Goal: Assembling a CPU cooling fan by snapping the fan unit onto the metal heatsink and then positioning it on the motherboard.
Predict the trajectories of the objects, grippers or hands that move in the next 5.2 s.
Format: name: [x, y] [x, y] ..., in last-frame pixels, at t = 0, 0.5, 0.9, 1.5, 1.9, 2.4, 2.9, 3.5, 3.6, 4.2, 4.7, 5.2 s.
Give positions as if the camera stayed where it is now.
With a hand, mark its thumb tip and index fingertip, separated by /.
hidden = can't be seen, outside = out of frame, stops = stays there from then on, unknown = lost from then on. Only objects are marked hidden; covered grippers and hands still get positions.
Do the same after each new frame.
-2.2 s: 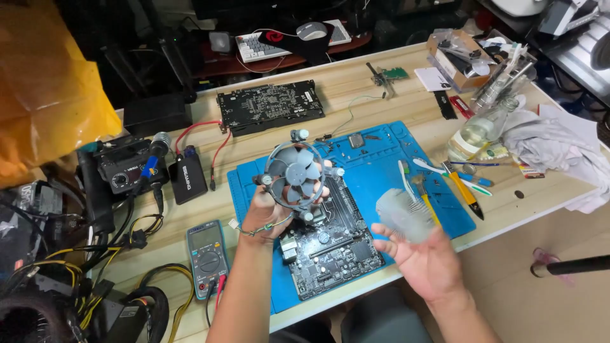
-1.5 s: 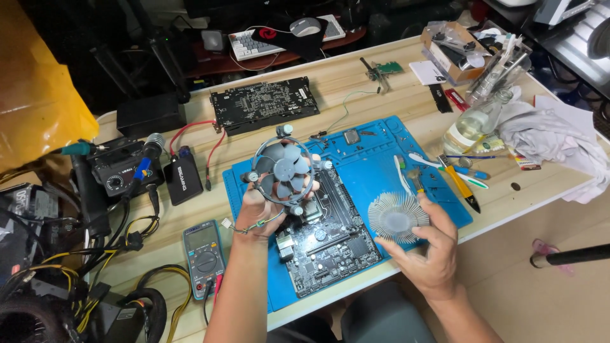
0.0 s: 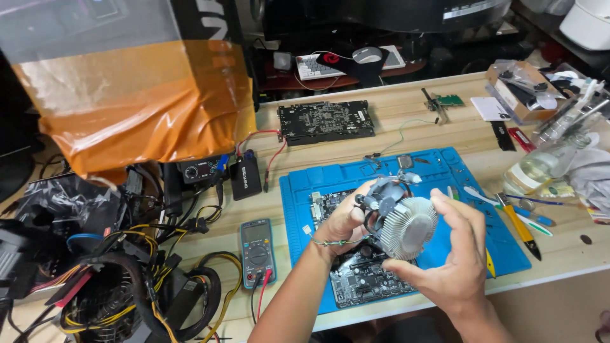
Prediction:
black CPU fan with push-pin frame: [385, 203] [387, 202] [388, 204] [390, 208] [391, 209] [394, 209] [395, 204] [397, 204] [398, 204] [396, 205] stops
round finned metal heatsink: [409, 229] [404, 225] [404, 226] [404, 224] [404, 223] stops
left hand: [358, 216]/[403, 184] [359, 214]/[403, 186] [357, 214]/[405, 187] [365, 213]/[405, 190] [365, 214]/[406, 190] [368, 212]/[404, 188] [371, 216]/[398, 181] [373, 217]/[400, 188] [373, 217]/[399, 189] [373, 216]/[398, 194] [373, 217]/[399, 200] [371, 214]/[395, 201]
right hand: [385, 266]/[437, 198] [381, 260]/[428, 195] [386, 264]/[424, 195] [388, 265]/[421, 193] [389, 262]/[420, 191] [395, 259]/[424, 189] [398, 254]/[422, 202] [397, 250]/[429, 208] [399, 249]/[430, 208] [397, 248]/[428, 205] [396, 249]/[426, 210] [395, 250]/[425, 210]

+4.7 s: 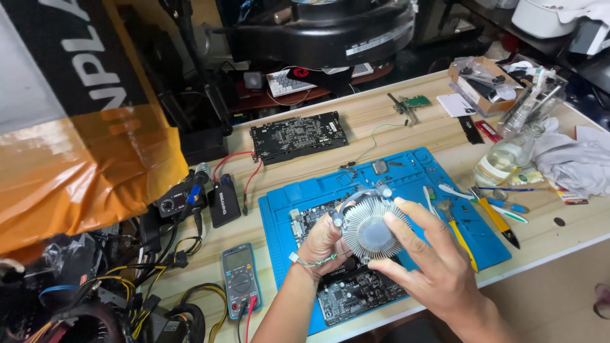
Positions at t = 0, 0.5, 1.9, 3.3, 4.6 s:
black CPU fan with push-pin frame: [366, 216] [366, 217] [378, 213] [372, 220] [375, 208]
round finned metal heatsink: [374, 230] [373, 230] [379, 225] [378, 232] [378, 214]
left hand: [346, 230]/[372, 209] [346, 226]/[369, 210] [354, 214]/[365, 219] [348, 227]/[373, 217] [348, 207]/[370, 207]
right hand: [369, 261]/[390, 220] [369, 262]/[390, 220] [374, 256]/[397, 215] [373, 262]/[397, 225] [378, 248]/[392, 202]

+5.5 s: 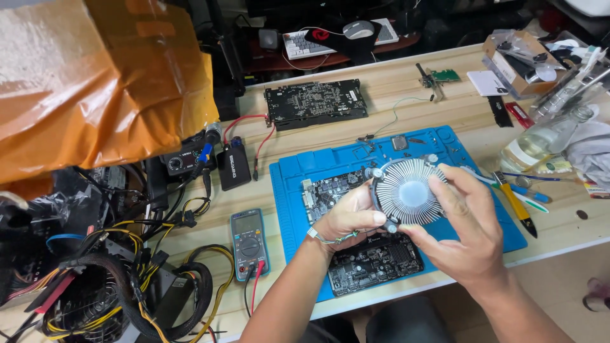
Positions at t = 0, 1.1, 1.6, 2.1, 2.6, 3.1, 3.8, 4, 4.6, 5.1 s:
black CPU fan with push-pin frame: [404, 191] [409, 194] [410, 193] [409, 194] [403, 200] [395, 202] [391, 190] [389, 189] [395, 189] [394, 204]
round finned metal heatsink: [411, 192] [416, 201] [417, 199] [417, 201] [410, 206] [405, 209] [396, 194] [392, 193] [397, 192] [396, 209]
left hand: [385, 218]/[405, 181] [388, 223]/[407, 193] [391, 222]/[410, 193] [392, 224]/[414, 193] [387, 231]/[411, 186] [379, 232]/[400, 197] [385, 205]/[398, 180] [385, 201]/[398, 179] [379, 195]/[398, 184] [380, 202]/[390, 179]
right hand: [403, 223]/[434, 182] [409, 232]/[443, 191] [405, 231]/[438, 187] [406, 230]/[439, 190] [396, 234]/[434, 201] [395, 236]/[431, 204] [390, 229]/[424, 184] [387, 226]/[419, 177] [395, 229]/[425, 173] [398, 239]/[404, 188]

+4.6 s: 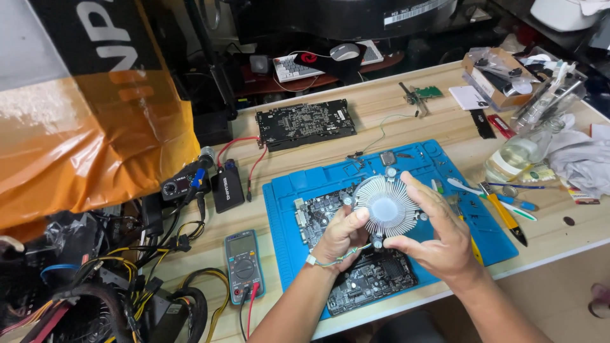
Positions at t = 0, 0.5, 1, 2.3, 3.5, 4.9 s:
black CPU fan with push-pin frame: [383, 205] [384, 220] [392, 213] [392, 220] [386, 216] [393, 211]
round finned metal heatsink: [385, 208] [386, 224] [394, 216] [398, 219] [392, 217] [400, 209]
left hand: [368, 211]/[387, 199] [370, 218]/[379, 195] [384, 211]/[376, 195] [380, 209]/[386, 204] [370, 202]/[379, 197] [372, 209]/[381, 200]
right hand: [385, 244]/[409, 189] [388, 254]/[390, 204] [399, 214]/[412, 178] [385, 232]/[384, 198] [376, 232]/[378, 192] [394, 213]/[413, 166]

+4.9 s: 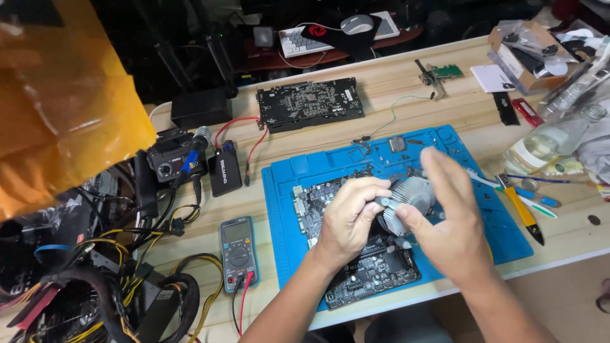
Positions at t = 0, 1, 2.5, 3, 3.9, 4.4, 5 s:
black CPU fan with push-pin frame: [400, 205] [408, 225] [403, 231] [405, 237] [401, 226] [401, 221] [405, 225]
round finned metal heatsink: [409, 204] [414, 228] [410, 234] [413, 239] [406, 230] stops
left hand: [377, 203]/[388, 193] [389, 207]/[393, 189] [386, 208]/[399, 204] [388, 214]/[403, 208] [415, 242]/[406, 189] [401, 229]/[394, 186] [398, 230]/[389, 192]
right hand: [402, 207]/[427, 156] [412, 209]/[415, 208] [411, 216]/[406, 222] [414, 224]/[411, 230] [397, 217]/[401, 213] [440, 197]/[415, 185] [440, 205]/[422, 196]

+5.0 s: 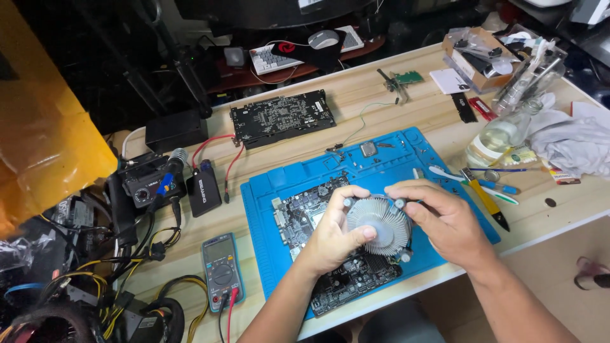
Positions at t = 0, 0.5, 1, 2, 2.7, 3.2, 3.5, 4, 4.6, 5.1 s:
black CPU fan with push-pin frame: [378, 223] [382, 227] [386, 232] [378, 216] [390, 225] [395, 227] [395, 229] [392, 225] [385, 213] [390, 210]
round finned metal heatsink: [377, 227] [379, 231] [383, 235] [375, 217] [388, 229] [392, 233] [392, 234] [388, 230] [381, 216] [393, 212]
left hand: [372, 228]/[362, 193] [403, 290]/[382, 192] [404, 274]/[386, 199] [384, 237]/[366, 184] [391, 246]/[388, 201] [393, 250]/[388, 205] [389, 255]/[389, 203] [400, 248]/[388, 198] [390, 237]/[370, 191] [392, 246]/[362, 187]
right hand: [407, 200]/[390, 194] [408, 210]/[399, 206] [410, 217]/[399, 210] [411, 222]/[401, 192] [412, 206]/[399, 199] [418, 209]/[406, 203] [419, 213]/[408, 206] [410, 212]/[397, 187] [402, 220]/[411, 210] [422, 207]/[422, 209]

